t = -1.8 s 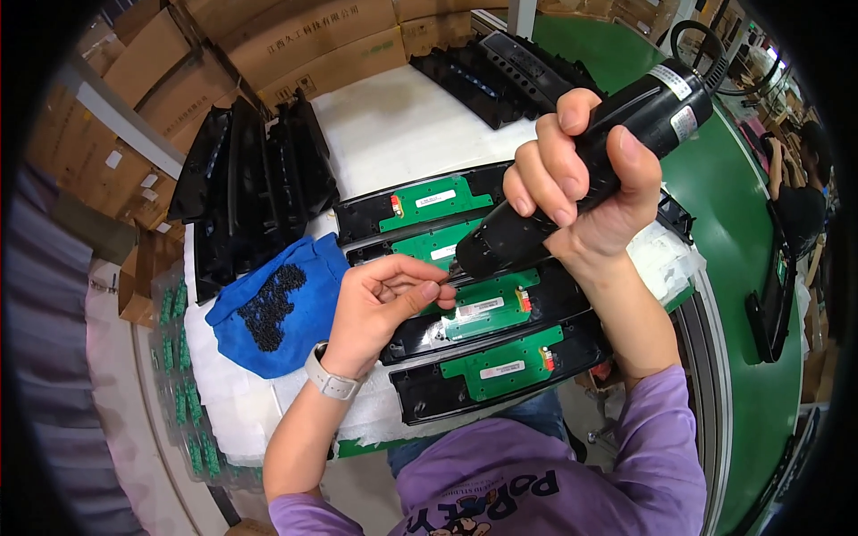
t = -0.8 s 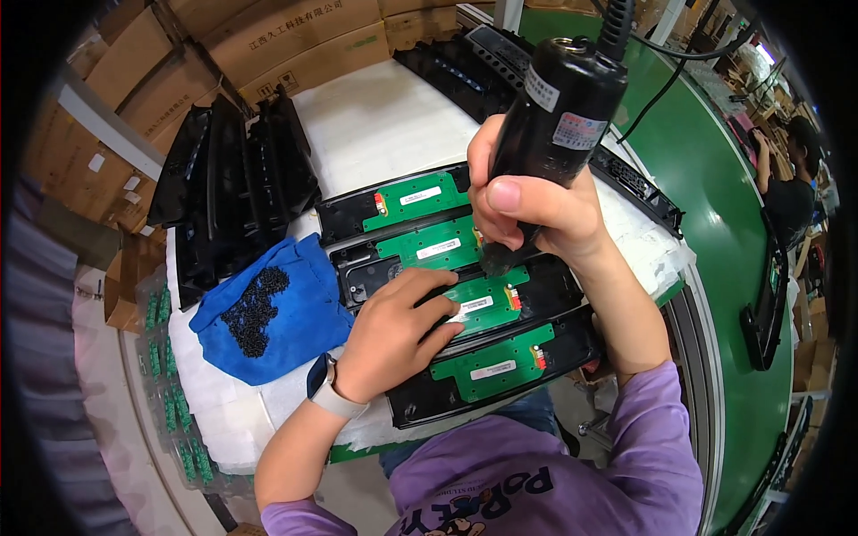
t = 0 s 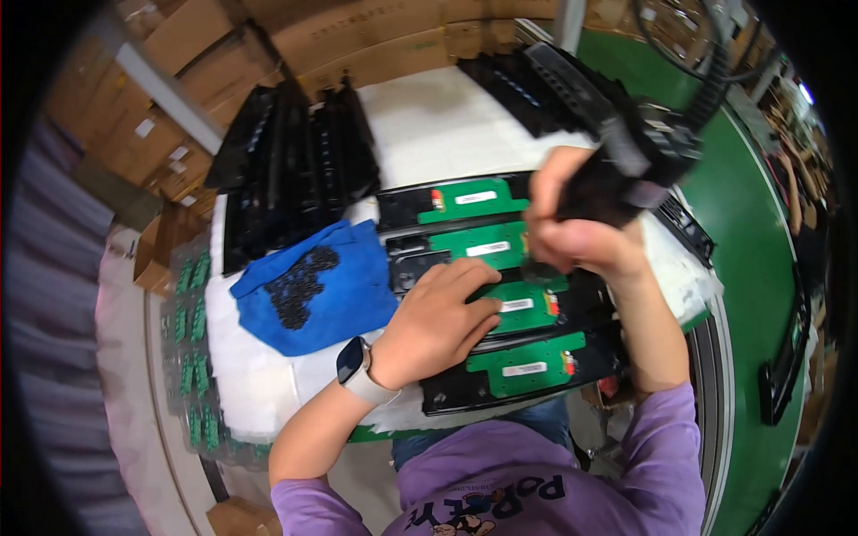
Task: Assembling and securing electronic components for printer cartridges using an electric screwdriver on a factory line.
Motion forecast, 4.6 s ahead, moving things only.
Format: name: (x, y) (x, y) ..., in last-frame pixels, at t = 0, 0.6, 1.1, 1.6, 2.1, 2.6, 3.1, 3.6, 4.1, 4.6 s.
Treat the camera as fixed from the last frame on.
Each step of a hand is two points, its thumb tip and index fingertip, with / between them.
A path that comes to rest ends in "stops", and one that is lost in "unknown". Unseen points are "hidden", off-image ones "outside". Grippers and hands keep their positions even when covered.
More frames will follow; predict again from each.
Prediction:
black electric screwdriver: (610, 188) (608, 194) (615, 197) (604, 199) (574, 223) (612, 243) (608, 239) (606, 230) (618, 227) (614, 244)
left hand: (491, 316)/(492, 303) (319, 262)/(314, 263) (299, 253)/(292, 266) (304, 255)/(294, 263) (302, 248)/(299, 254) (444, 292)/(447, 292) (443, 300)/(444, 295) (419, 297)/(419, 293) (427, 303)/(431, 290) (442, 309)/(456, 305)
right hand: (561, 239)/(551, 203) (575, 239)/(550, 203) (575, 239)/(551, 212) (561, 254)/(540, 226) (544, 268)/(513, 230) (684, 237)/(628, 193) (684, 225)/(629, 184) (660, 215)/(608, 185) (684, 210)/(629, 177) (687, 240)/(629, 196)

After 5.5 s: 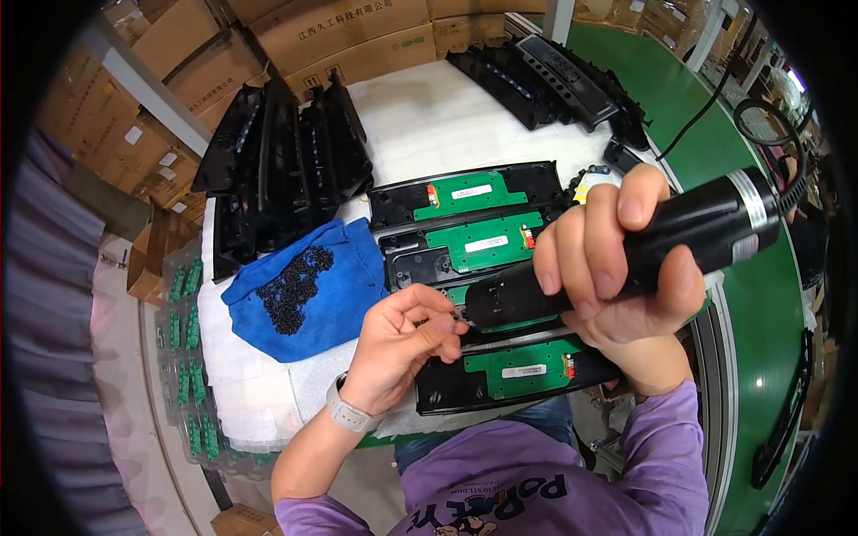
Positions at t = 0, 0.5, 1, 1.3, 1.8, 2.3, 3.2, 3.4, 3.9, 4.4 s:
black electric screwdriver: (623, 252) (583, 168) (536, 161) (527, 177) (620, 211) (604, 211) (588, 188) (550, 194) (633, 198) (615, 212)
left hand: (452, 319)/(455, 306) (436, 309)/(442, 297) (433, 295)/(449, 304) (436, 295)/(448, 309) (444, 316)/(453, 305) (453, 327)/(455, 313) (411, 282)/(433, 293) (413, 282)/(433, 299) (418, 293)/(421, 286) (452, 322)/(454, 310)
right hand: (709, 267)/(635, 208) (526, 186)/(516, 173) (469, 206)/(488, 212) (458, 238)/(478, 229) (676, 175)/(620, 159) (637, 167)/(588, 164) (502, 247)/(513, 223) (470, 276)/(484, 242) (648, 196)/(593, 175) (654, 177)/(597, 164)

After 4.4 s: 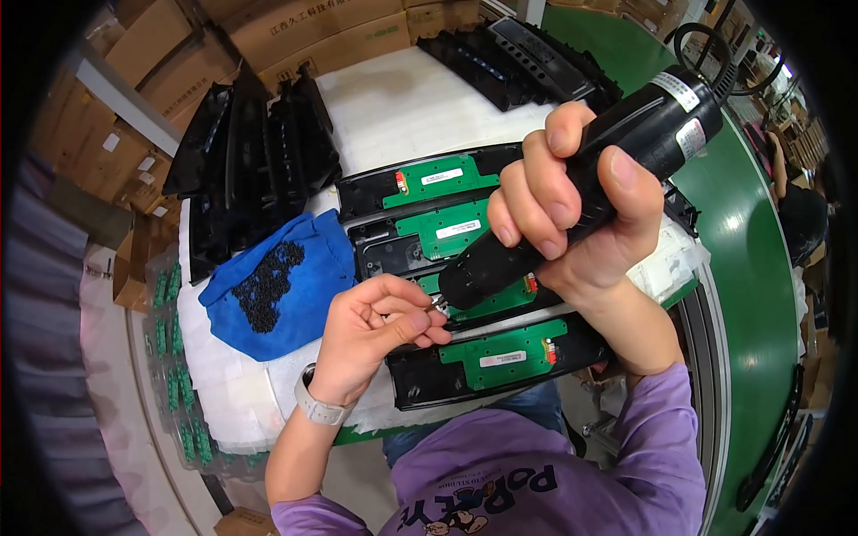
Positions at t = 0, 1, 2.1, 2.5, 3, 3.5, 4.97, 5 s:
black electric screwdriver: (585, 188) (602, 146) (577, 160) (626, 163) (607, 200) (594, 199) (616, 194) (610, 196)
left hand: (424, 313)/(426, 300) (399, 293)/(401, 281) (383, 272)/(403, 284) (399, 285)/(405, 275) (432, 319)/(435, 307) (440, 325)/(435, 301) (406, 290)/(412, 299) (415, 296)/(419, 304)
right hand: (628, 148)/(562, 137) (541, 195)/(525, 169) (500, 245)/(504, 191) (561, 221)/(543, 187) (656, 169)/(597, 151) (625, 148)/(566, 145) (663, 171)/(596, 156) (668, 159)/(605, 147)

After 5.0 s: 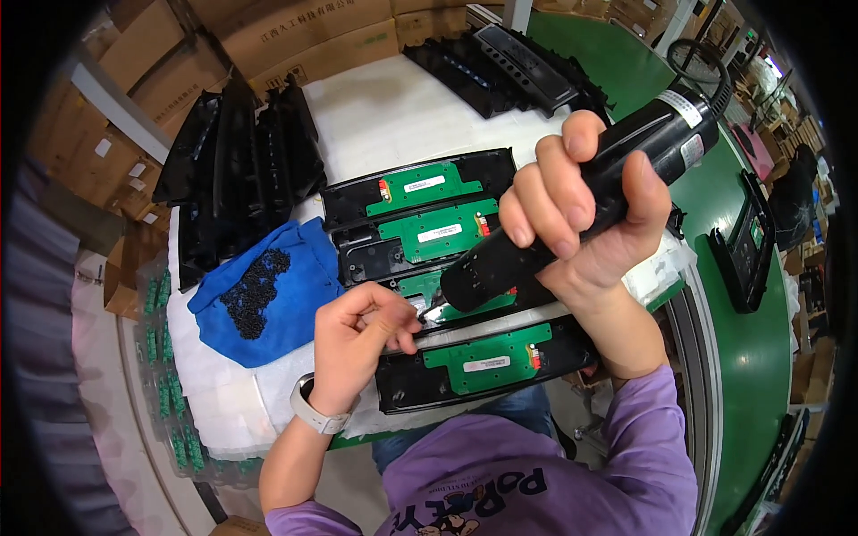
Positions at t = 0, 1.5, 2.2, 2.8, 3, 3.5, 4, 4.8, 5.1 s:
black electric screwdriver: (585, 197) (495, 207) (565, 204) (564, 210) (558, 192) (633, 152) (591, 145) (659, 199) (658, 197)
left hand: (398, 301)/(403, 309) (360, 272)/(373, 273) (404, 302)/(407, 308) (414, 316)/(409, 314) (440, 348)/(414, 294) (476, 419)/(483, 350) (476, 403)/(484, 350) (497, 369)/(494, 315) (318, 287)/(305, 281)
right hand: (643, 159)/(578, 149) (403, 312)/(424, 268) (640, 150)/(576, 129) (615, 159)/(559, 145) (611, 125)/(568, 123) (585, 178)/(567, 160) (538, 181)/(539, 185) (734, 187)/(694, 151) (721, 185)/(676, 152)

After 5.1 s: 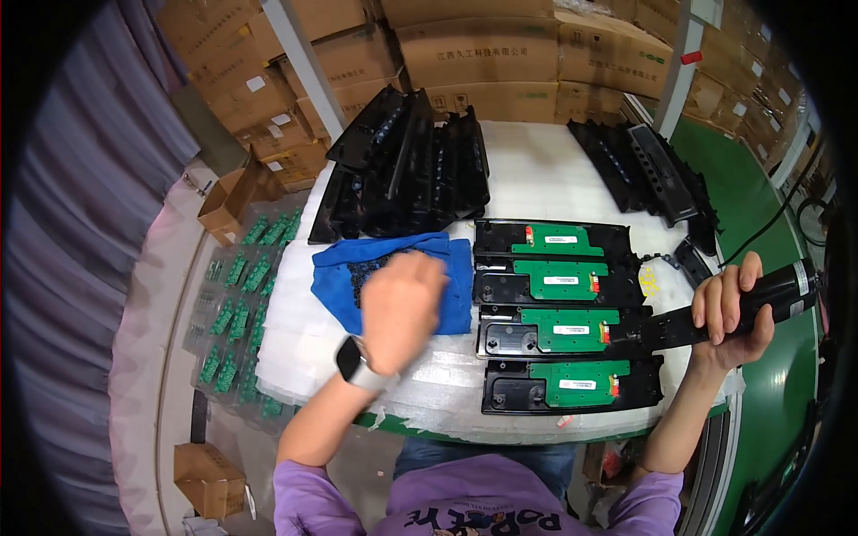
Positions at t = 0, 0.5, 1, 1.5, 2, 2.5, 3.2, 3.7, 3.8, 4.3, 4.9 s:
black electric screwdriver: (727, 312) (711, 306) (721, 276) (686, 298) (679, 305) (666, 287) (589, 225) (561, 241) (604, 237) (661, 277) (701, 281)
left hand: (445, 295)/(438, 285) (388, 265)/(387, 265) (486, 280)/(498, 290) (519, 327)/(526, 331) (523, 342)/(529, 339) (523, 349)/(528, 346) (500, 304)/(505, 301) (497, 301)/(506, 298) (499, 300)/(507, 295) (514, 338)/(520, 327) (484, 297)/(495, 291)
right hand: (772, 312)/(749, 280) (748, 306)/(726, 277) (749, 277)/(711, 242) (752, 307)/(711, 255) (736, 320)/(695, 270) (718, 260)/(681, 236) (532, 237)/(542, 229) (505, 268)/(520, 263) (555, 255)/(555, 239) (694, 250)/(667, 235) (666, 288)/(657, 269)

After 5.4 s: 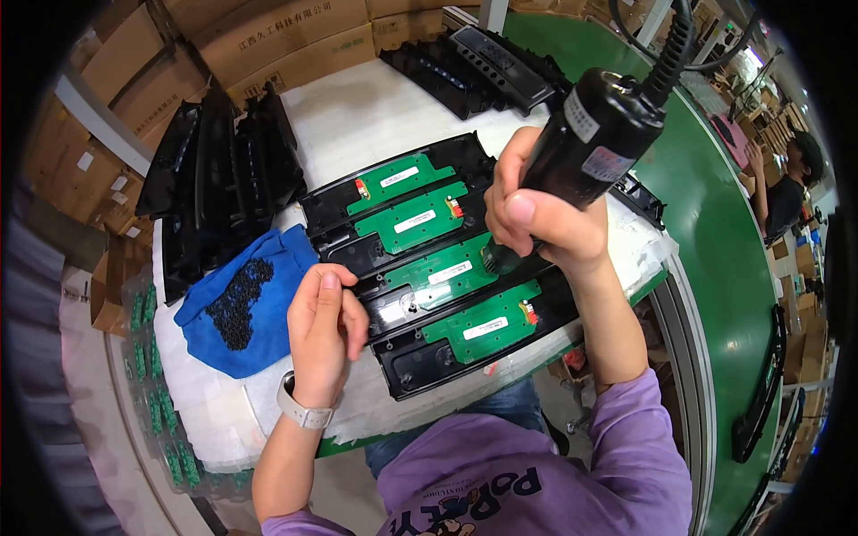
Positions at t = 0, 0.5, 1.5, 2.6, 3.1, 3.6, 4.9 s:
black electric screwdriver: (574, 163) (586, 185) (560, 192) (575, 261) (581, 237) (565, 234) (553, 245)
left hand: (331, 274)/(354, 281) (364, 281)/(367, 284) (452, 378)/(445, 332) (366, 303)/(358, 290) (248, 272)/(243, 278) (284, 259)/(296, 251) (396, 308)/(405, 308)
right hand: (509, 202)/(515, 186) (526, 218)/(512, 189) (507, 249)/(477, 213) (573, 315)/(537, 255) (593, 281)/(548, 228) (606, 239)/(546, 201) (646, 222)/(568, 179)

